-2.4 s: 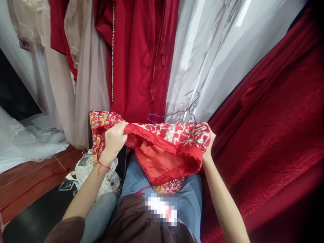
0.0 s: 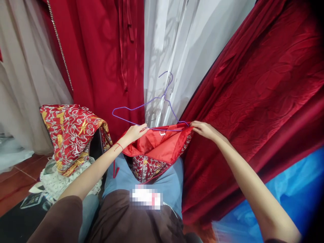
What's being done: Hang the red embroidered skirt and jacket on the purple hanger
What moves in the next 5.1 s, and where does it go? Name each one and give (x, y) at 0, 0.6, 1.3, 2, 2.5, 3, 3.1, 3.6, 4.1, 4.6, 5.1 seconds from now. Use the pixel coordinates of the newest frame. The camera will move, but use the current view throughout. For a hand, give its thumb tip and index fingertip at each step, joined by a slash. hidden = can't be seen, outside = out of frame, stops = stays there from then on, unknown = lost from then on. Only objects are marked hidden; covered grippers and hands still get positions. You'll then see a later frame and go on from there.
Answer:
red embroidered skirt: (154, 157) (149, 157) (156, 155) (149, 147) (158, 153) (154, 148) (154, 147) (151, 146) (149, 146) stops
purple wire hanger: (157, 113) (152, 109) (157, 109) (159, 109) (171, 106) (163, 108) (164, 108) (161, 104) stops
left hand: (148, 129)/(145, 131) (143, 126)/(142, 122) (124, 136)/(123, 140) (119, 99)/(116, 99) (161, 101)/(161, 105) unknown
right hand: (192, 128)/(189, 129) (170, 117)/(170, 117) (173, 116)/(172, 118) (177, 119)/(176, 114) (186, 117)/(185, 115) (190, 112)/(186, 111) (185, 117)/(183, 111) (152, 122)/(147, 116) (148, 123)/(143, 122) (152, 119)/(147, 118) (148, 102)/(149, 105)

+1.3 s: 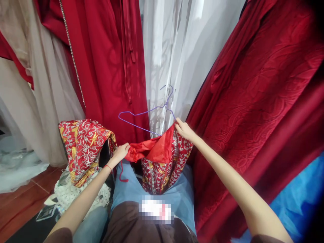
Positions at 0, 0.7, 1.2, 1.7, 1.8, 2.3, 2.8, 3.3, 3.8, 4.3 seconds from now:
red embroidered skirt: (162, 162) (155, 155) (164, 159) (160, 155) (159, 154) (156, 153) (154, 153) (153, 153) stops
purple wire hanger: (158, 118) (160, 117) (170, 114) (164, 116) (164, 117) (162, 112) stops
left hand: (130, 144)/(130, 148) (125, 111)/(122, 111) (162, 110)/(163, 114) unknown
right hand: (176, 123)/(175, 124) (180, 125)/(178, 120) (188, 123)/(186, 121) (191, 118)/(188, 117) (187, 122)/(185, 117) (155, 130)/(151, 124) (152, 130)/(148, 130) (155, 127)/(151, 126) (151, 111)/(152, 114) (147, 117)/(147, 114)

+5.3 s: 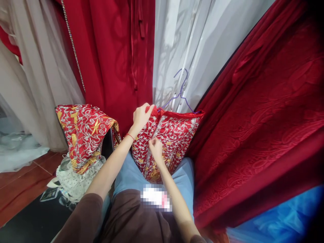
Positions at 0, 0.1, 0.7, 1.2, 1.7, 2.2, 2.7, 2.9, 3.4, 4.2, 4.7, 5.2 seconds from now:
left hand: (153, 105)/(150, 109) (150, 110)/(145, 108) (148, 143)/(149, 142) (146, 144)/(147, 145) (141, 113)/(135, 108) (133, 105)/(135, 110) (144, 94)/(145, 106) (154, 104)/(151, 104) (144, 128)/(143, 124) (148, 145)/(148, 147) (150, 123)/(150, 126) (150, 113)/(148, 118)
right hand: (150, 139)/(150, 142) (149, 140)/(149, 144) (149, 137)/(149, 142) (153, 109)/(153, 115) (200, 119)/(198, 117) (206, 118)/(201, 116) (199, 119)/(195, 118) (180, 122)/(180, 121) (160, 136)/(157, 134) (151, 141)/(149, 144) (148, 138)/(145, 138) (152, 125)/(151, 124)

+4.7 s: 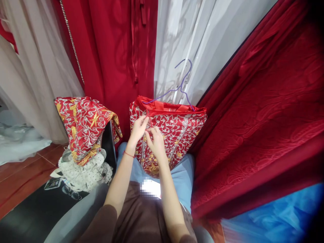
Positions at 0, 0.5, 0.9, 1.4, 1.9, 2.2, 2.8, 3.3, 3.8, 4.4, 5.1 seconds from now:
left hand: (150, 117)/(150, 120) (151, 107)/(149, 111) (147, 113)/(144, 114) (150, 118)/(146, 121) (147, 114)/(144, 123) (149, 118)/(144, 118) (151, 116)/(145, 116) (143, 108)/(138, 109) (150, 113)/(150, 116) (151, 114)/(149, 121) (145, 119)/(146, 118)
right hand: (148, 131)/(145, 131) (152, 119)/(152, 117) (142, 116)/(143, 120) (149, 116)/(145, 117) (149, 124)/(151, 127) (150, 125)/(149, 128) (150, 119)/(150, 114) (163, 124)/(162, 120) (151, 116)/(150, 115) (146, 113)/(147, 117) (158, 114)/(157, 119)

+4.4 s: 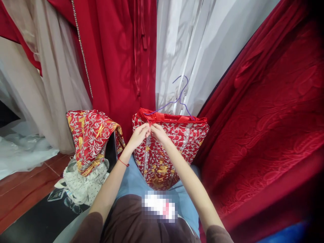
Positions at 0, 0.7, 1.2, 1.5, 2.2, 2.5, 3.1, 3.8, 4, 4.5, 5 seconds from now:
left hand: (151, 126)/(150, 133) (146, 130)/(147, 130) (148, 123)/(148, 124) (154, 137)/(152, 134) (143, 114)/(143, 115) (139, 110)/(138, 111) (134, 112)/(135, 111) (138, 116)/(145, 110) (138, 115)/(142, 111) (137, 118)/(142, 117) (139, 113)/(139, 111)
right hand: (147, 125)/(148, 129) (159, 125)/(157, 130) (155, 126)/(151, 125) (152, 130)/(148, 129) (158, 118)/(157, 118) (162, 115)/(162, 114) (162, 119)/(161, 115) (183, 122)/(186, 117) (197, 126)/(197, 125) (203, 122)/(201, 122) (207, 118)/(206, 120)

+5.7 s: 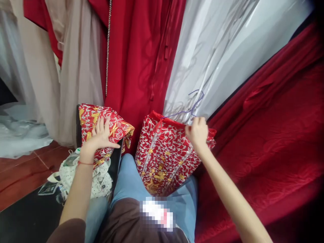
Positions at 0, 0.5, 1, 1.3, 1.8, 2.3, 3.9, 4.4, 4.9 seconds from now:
red and gold embroidered jacket: (101, 128) (91, 130) (105, 118) (107, 120) (129, 124) (136, 123) (140, 131) (137, 132) (136, 133)
left hand: (120, 141)/(108, 116) (91, 134)/(92, 132) unknown
right hand: (187, 124)/(189, 121) (104, 132)/(100, 123) (125, 96)/(126, 97) (130, 109)/(128, 96) (143, 100)/(145, 105) (149, 98)/(148, 102) (186, 124)/(185, 129) unknown

